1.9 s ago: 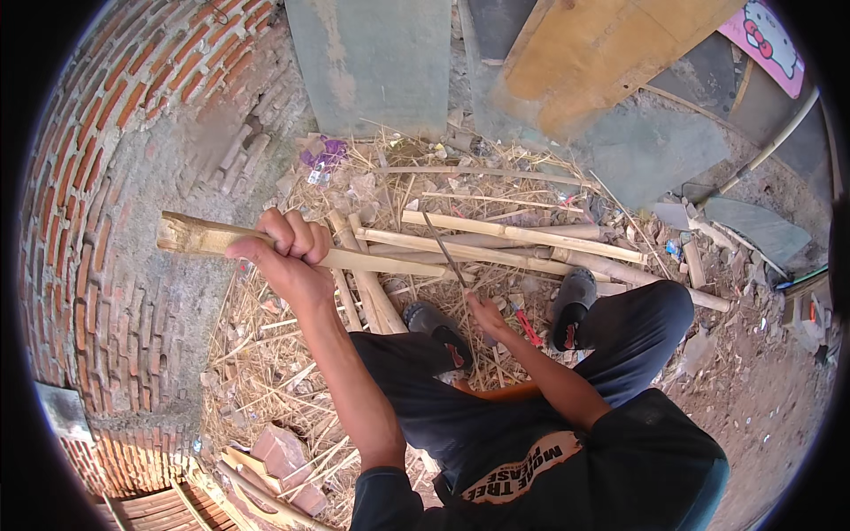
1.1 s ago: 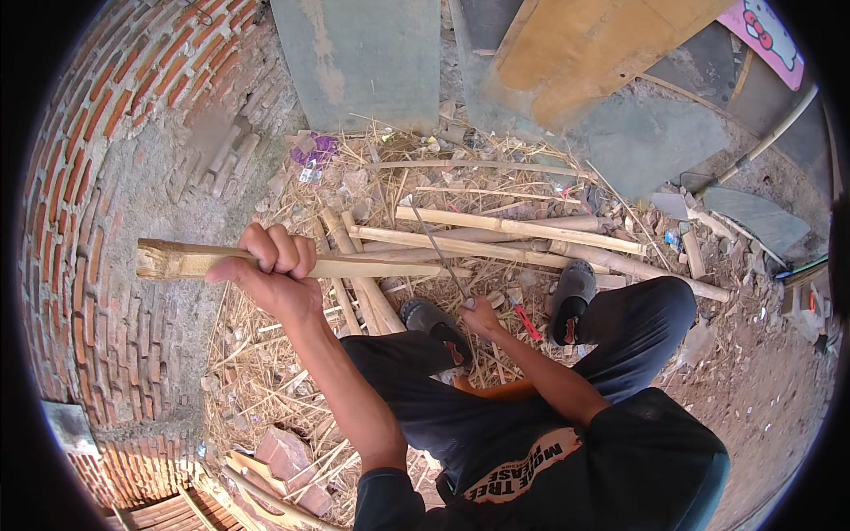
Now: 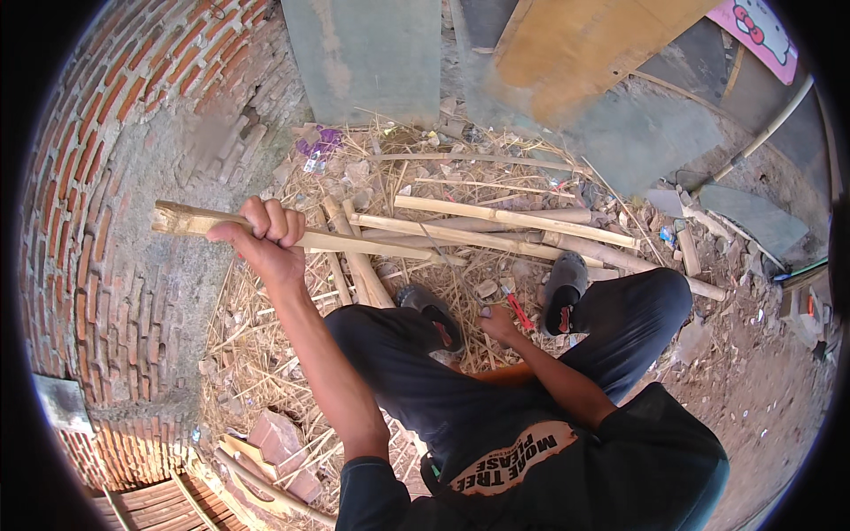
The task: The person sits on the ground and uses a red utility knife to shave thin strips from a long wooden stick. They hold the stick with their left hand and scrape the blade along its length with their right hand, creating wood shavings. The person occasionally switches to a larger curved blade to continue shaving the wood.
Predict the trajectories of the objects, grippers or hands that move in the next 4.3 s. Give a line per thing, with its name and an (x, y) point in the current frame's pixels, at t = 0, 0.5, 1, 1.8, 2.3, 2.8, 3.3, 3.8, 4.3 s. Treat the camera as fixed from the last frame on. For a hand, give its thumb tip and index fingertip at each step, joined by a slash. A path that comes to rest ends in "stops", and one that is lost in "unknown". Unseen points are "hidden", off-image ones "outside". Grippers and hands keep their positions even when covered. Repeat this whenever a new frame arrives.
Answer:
long flat bamboo stick: (325, 242) (334, 232) (288, 283) (356, 286) (287, 195) (326, 141) (357, 139) (429, 116) (447, 116)
red utility knife: (519, 312) (519, 312) (516, 306) (527, 295) (571, 222) (479, 181) (405, 172) (483, 108) (505, 97)
large curved dark blade (machete): (471, 305) (498, 312) (476, 303) stops
left hand: (201, 233)/(257, 234) (207, 220)/(266, 224) (77, 356)/(135, 333) (124, 401)/(152, 402) unknown
right hand: (478, 321)/(483, 323) (490, 322)/(495, 328) (505, 319)/(517, 314) (517, 309)/(526, 285) (573, 234)/(570, 218) (472, 160)/(440, 142) (373, 152)/(355, 146) (471, 70)/(451, 67) (499, 53)/(480, 56)

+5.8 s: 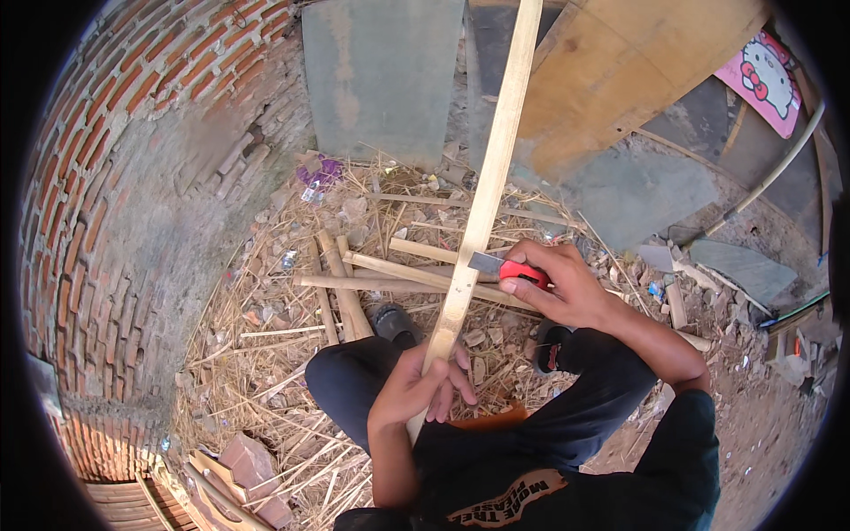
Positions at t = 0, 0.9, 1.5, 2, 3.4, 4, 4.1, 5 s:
long flat bamboo stick: (483, 212) (487, 215) (478, 220) (465, 224) (468, 227) (494, 227) (499, 228) (506, 230)
red utility knife: (515, 271) (496, 313) (507, 276) (497, 278) (573, 232) (532, 246) (537, 246) (538, 239)
left hand: (440, 351)/(460, 363) (446, 339)/(459, 377) (446, 344)/(453, 385) (437, 356)/(445, 397) (430, 371)/(430, 409) (455, 359)/(454, 393) (457, 362)/(454, 395) (443, 369)/(447, 399)
right hand: (502, 286)/(505, 268) (492, 325)/(500, 305) (500, 295)/(507, 276) (493, 291)/(502, 270) (544, 235)/(549, 229) (492, 269)/(500, 270) (500, 264)/(502, 269) (505, 246)/(501, 254)

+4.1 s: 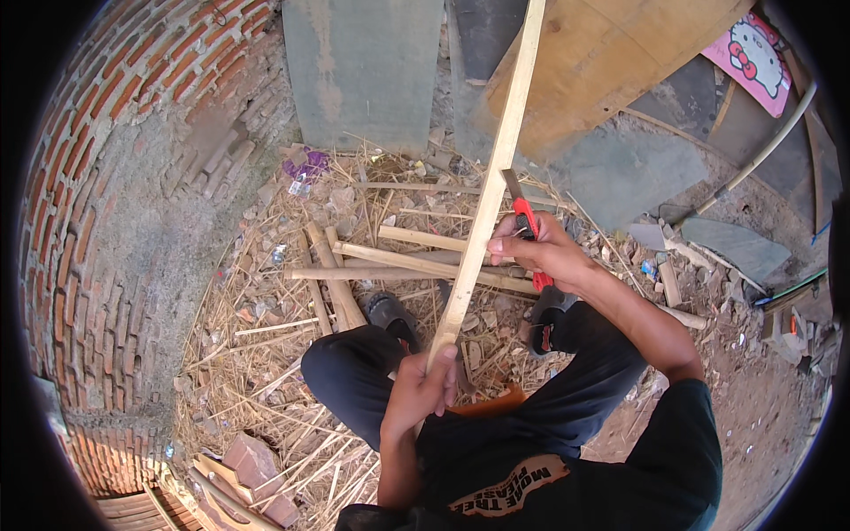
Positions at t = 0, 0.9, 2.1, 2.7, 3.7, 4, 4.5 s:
long flat bamboo stick: (487, 210) (494, 211) (480, 198) (478, 196) (462, 211) (457, 230) (434, 237)
red utility knife: (526, 226) (527, 219) (484, 292) (496, 266) (497, 228) (507, 180) (568, 162)
left hand: (451, 347)/(450, 381) (438, 355)/(443, 386) (454, 315)/(456, 332) (454, 319)/(453, 340) (432, 359)/(436, 372) (422, 376)/(425, 391) (403, 397)/(405, 419)
right hand: (489, 245)/(492, 251) (493, 227)/(490, 236) (479, 307)/(485, 286) (492, 281)/(494, 259) (495, 233)/(503, 217) (503, 190)/(509, 179) (541, 154)/(537, 171)

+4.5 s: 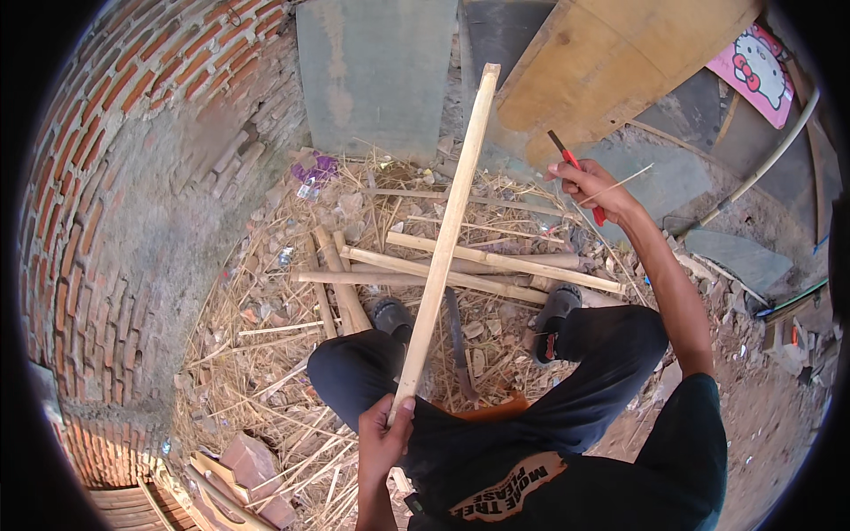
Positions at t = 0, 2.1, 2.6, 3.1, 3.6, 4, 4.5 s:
long flat bamboo stick: (446, 242) (495, 277) (490, 275) (495, 269) (497, 261) (515, 217) (497, 193)
red utility knife: (578, 173) (550, 206) (541, 207) (545, 205) (549, 204) (579, 135) (506, 300)
left hand: (410, 398)/(411, 420) outside/(116, 411) outside/(122, 429) outside/(110, 426) unknown
right hand: (552, 163)/(548, 180) (516, 193)/(523, 215) (515, 201)/(522, 222) (517, 200)/(525, 218) (521, 196)/(526, 218) (546, 120)/(552, 152) (501, 313)/(502, 292)

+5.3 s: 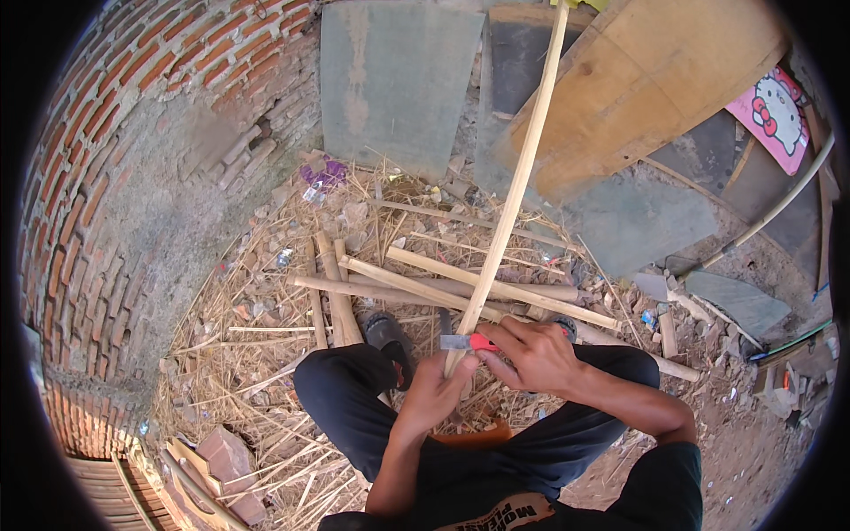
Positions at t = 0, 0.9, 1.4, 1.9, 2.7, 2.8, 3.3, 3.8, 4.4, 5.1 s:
long flat bamboo stick: (509, 212) (504, 228) (524, 267) (509, 226) (514, 230) (512, 227) (513, 252) (485, 258) (452, 252) (454, 246)
red utility knife: (483, 342) (490, 325) (596, 196) (477, 359) (482, 351) (478, 352) (521, 304) (520, 250) (550, 300) (537, 292)
left hand: (473, 357)/(474, 364) (462, 367)/(459, 377) (443, 420)/(441, 429) (462, 375)/(455, 377) (468, 379)/(459, 377) (466, 379)/(459, 383) (459, 404)/(450, 411) (440, 419)/(434, 418) (401, 409)/(401, 436) (401, 395)/(401, 431)
right hand: (487, 357)/(482, 329) (492, 337)/(490, 314) (588, 200)/(590, 196) (477, 372)/(477, 348) (481, 364)/(481, 339) (478, 365)/(479, 341) (518, 315)/(520, 295) (523, 251)/(527, 236) (543, 310)/(555, 302) (536, 298)/(535, 280)

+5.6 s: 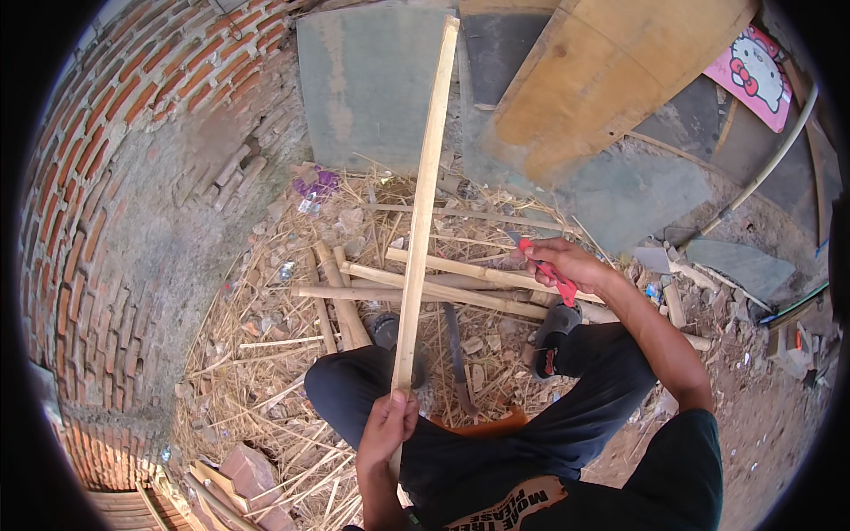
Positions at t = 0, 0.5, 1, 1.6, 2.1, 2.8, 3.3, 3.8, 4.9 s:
long flat bamboo stick: (420, 236) (416, 238) (414, 239) (410, 241) (422, 238) (420, 199) (500, 229) (484, 231) (483, 215)
red utility knife: (545, 268) (532, 264) (527, 249) (533, 289) (532, 277) (526, 254) (534, 218) (508, 259) (480, 319)
right hand: (527, 248)/(512, 251) (524, 251)/(521, 270) (527, 254)/(509, 239) (544, 304)/(523, 294) (528, 292)/(517, 283) (515, 268)/(506, 266) (503, 220)/(494, 239) (483, 269)/(484, 266) (481, 333)/(479, 302)

